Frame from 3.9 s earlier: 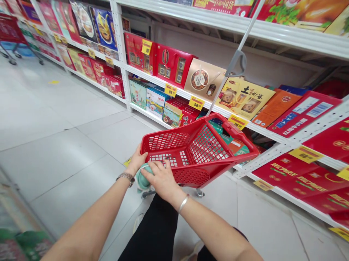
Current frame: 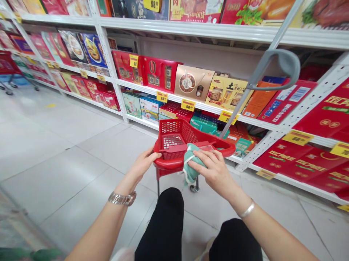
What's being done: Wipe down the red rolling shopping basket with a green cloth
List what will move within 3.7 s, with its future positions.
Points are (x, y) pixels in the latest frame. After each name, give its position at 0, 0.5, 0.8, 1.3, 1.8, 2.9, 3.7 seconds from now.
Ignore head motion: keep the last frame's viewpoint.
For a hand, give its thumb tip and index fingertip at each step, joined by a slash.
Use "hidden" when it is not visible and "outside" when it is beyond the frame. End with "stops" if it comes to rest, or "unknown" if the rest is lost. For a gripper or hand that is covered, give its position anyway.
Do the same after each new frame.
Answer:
red rolling shopping basket: (183, 145) (184, 146) (184, 143) (185, 145) (176, 146) (175, 144) (178, 142)
green cloth: (192, 162) (226, 161) (191, 157) (157, 162) (208, 175) (193, 164) (150, 153)
left hand: (161, 154)/(164, 146) (155, 142)/(150, 140) (159, 146)/(153, 137) (146, 144)/(144, 136) (136, 141)/(136, 133) (140, 140)/(139, 134) (140, 140)/(138, 134)
right hand: (201, 164)/(188, 163) (237, 163)/(224, 157) (201, 157)/(188, 150) (162, 165)/(153, 160) (221, 178)/(205, 171) (200, 166)/(188, 158) (153, 154)/(147, 149)

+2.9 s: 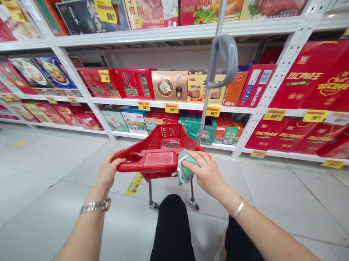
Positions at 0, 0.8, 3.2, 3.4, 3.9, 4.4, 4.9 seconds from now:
red rolling shopping basket: (165, 151) (168, 148) hidden (186, 158) (187, 164) (186, 162) (186, 158)
green cloth: (186, 167) (139, 168) (199, 193) (180, 188) (200, 179) (236, 168) (165, 176)
right hand: (193, 166)/(180, 163) (143, 169)/(136, 165) (204, 197)/(195, 194) (188, 188)/(179, 180) (204, 182)/(195, 176) (244, 171)/(232, 164) (176, 177)/(164, 169)

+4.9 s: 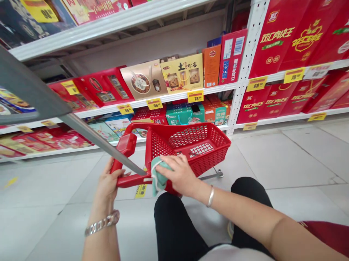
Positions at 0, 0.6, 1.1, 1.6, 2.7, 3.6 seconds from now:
green cloth: (159, 174) (203, 157) (187, 152) (184, 159) (158, 168) (217, 139)
left hand: (127, 169)/(120, 156) (127, 167)/(118, 160) (131, 162)/(121, 155) (130, 164)/(123, 155) (133, 164)/(125, 157) (127, 166)/(122, 158)
right hand: (170, 172)/(156, 168) (208, 157)/(198, 153) (194, 152)/(184, 147) (186, 156)/(180, 154) (163, 166)/(155, 161) (220, 139)/(213, 135)

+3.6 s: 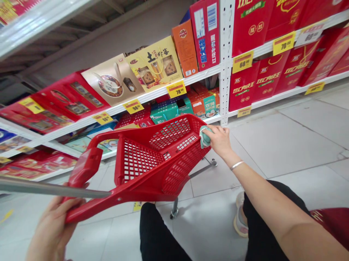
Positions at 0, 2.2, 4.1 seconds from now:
green cloth: (206, 136) (128, 208) (149, 209)
left hand: (85, 199)/(78, 189) (97, 207)/(84, 198) unknown
right hand: (209, 135)/(201, 132) (135, 208)/(121, 208) (152, 209)/(139, 206)

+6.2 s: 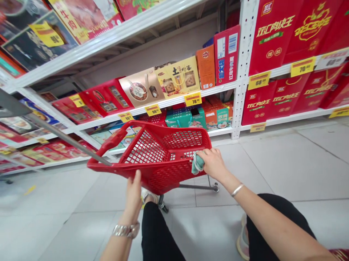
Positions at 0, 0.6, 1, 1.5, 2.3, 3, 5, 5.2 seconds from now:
red rolling shopping basket: hidden hidden (169, 156) (175, 150) (174, 153) (173, 155) (170, 160) (171, 161)
green cloth: (197, 162) (183, 194) (201, 174) (177, 196) (209, 166) (197, 184) (185, 207) (180, 220)
right hand: (204, 161)/(196, 156) (186, 191)/(178, 189) (203, 172)/(195, 173) (178, 196)/(172, 196) (214, 166)/(204, 165) (197, 185)/(192, 184) (185, 207)/(182, 205) (177, 216)/(174, 216)

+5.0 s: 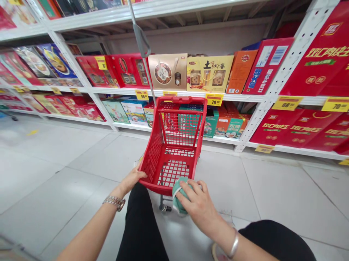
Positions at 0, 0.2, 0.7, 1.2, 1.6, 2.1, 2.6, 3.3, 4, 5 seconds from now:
red rolling shopping basket: (174, 149) (175, 150) (183, 147) (195, 150) (198, 155) (197, 161) (188, 175) (189, 181) (189, 187) (200, 184)
green cloth: (181, 196) (172, 206) (157, 201) (182, 182) (217, 163) (184, 190) (209, 193) (231, 191) (229, 202) (153, 228)
left hand: (146, 176)/(151, 159) (144, 177)/(151, 160) (149, 164)/(143, 159) (157, 168)/(154, 154) (160, 165)/(154, 156) (161, 183)/(159, 170) (149, 196)/(150, 185) unknown
right hand: (180, 196)/(177, 193) (171, 202)/(167, 200) (157, 201)/(153, 197) (185, 182)/(177, 179) (221, 163)/(211, 159) (189, 189)/(180, 183) (212, 192)/(203, 185) (240, 195)/(224, 179) (230, 203)/(221, 195) (155, 232)/(148, 224)

